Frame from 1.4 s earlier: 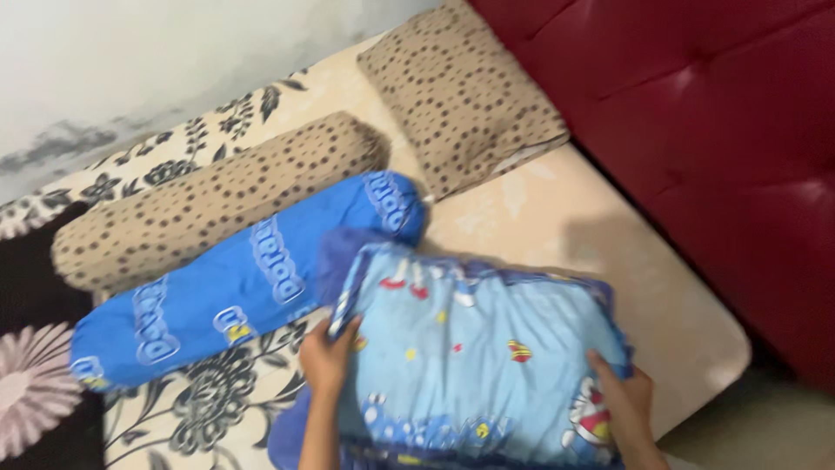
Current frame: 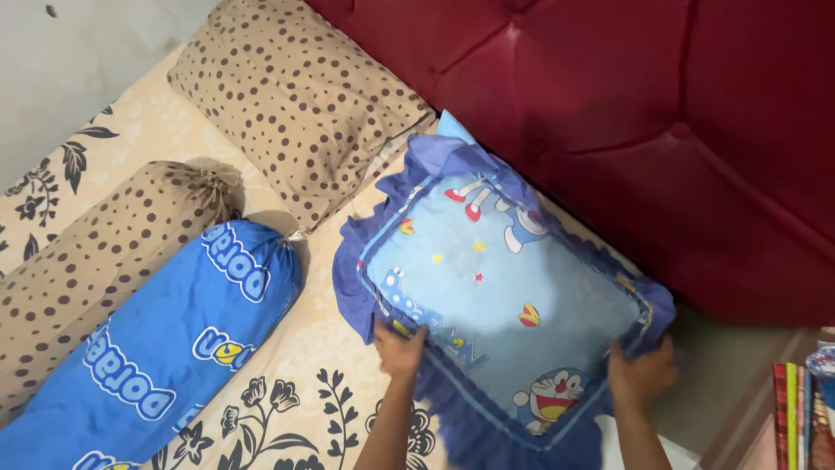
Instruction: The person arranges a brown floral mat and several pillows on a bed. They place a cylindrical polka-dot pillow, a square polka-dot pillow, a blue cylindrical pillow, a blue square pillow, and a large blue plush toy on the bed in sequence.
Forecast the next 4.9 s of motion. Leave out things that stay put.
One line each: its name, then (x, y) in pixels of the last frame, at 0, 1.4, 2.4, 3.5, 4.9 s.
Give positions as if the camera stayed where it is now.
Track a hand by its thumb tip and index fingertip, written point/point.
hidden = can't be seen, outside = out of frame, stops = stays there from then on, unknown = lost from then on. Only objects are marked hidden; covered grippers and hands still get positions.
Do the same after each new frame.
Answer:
blue ruffled square pillow: (502, 294) (506, 288) (504, 290) (461, 262) (461, 262)
left hand: (423, 322)/(387, 318) (429, 310)/(380, 301) (471, 358)/(441, 316) outside outside
right hand: (605, 334)/(644, 325) (458, 170)/(460, 168) (500, 369)/(530, 336) outside unknown

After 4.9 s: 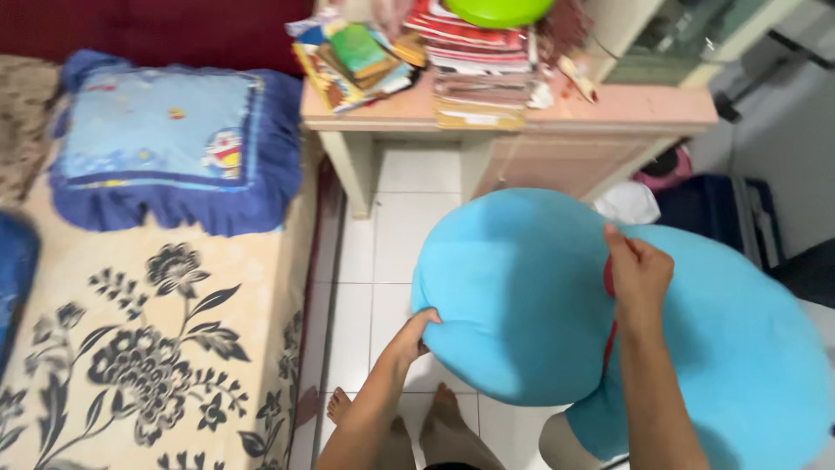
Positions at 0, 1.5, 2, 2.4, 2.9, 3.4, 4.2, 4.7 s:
large blue Doraemon plush toy: (607, 320) (29, 331) (71, 285) (87, 287) (56, 313) outside outside outside
left hand: (436, 318)/(441, 314) (20, 306)/outside (96, 300)/(72, 302) (105, 317)/(94, 315) (55, 374)/(68, 390) outside outside outside
right hand: (602, 231)/(612, 266) (100, 266)/(121, 248) (78, 277)/(58, 254) (111, 232)/(105, 210) (81, 197)/(103, 191) outside outside outside

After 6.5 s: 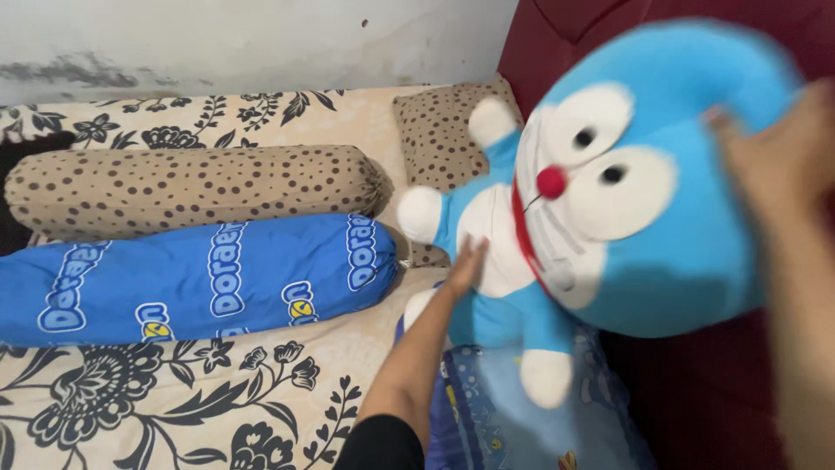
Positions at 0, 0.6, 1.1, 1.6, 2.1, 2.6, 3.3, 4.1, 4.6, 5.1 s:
large blue Doraemon plush toy: (574, 222) (560, 229) (546, 205) (564, 200) stops
left hand: (487, 242)/(466, 235) (543, 313)/(505, 261) (544, 316)/(509, 264) (461, 350)/(428, 291) (126, 469)/(85, 387) outside unknown
right hand: (706, 124)/(793, 106) (646, 144)/(685, 154) (632, 181)/(699, 117) (623, 215)/(703, 154) (477, 446)/(583, 466) outside unknown

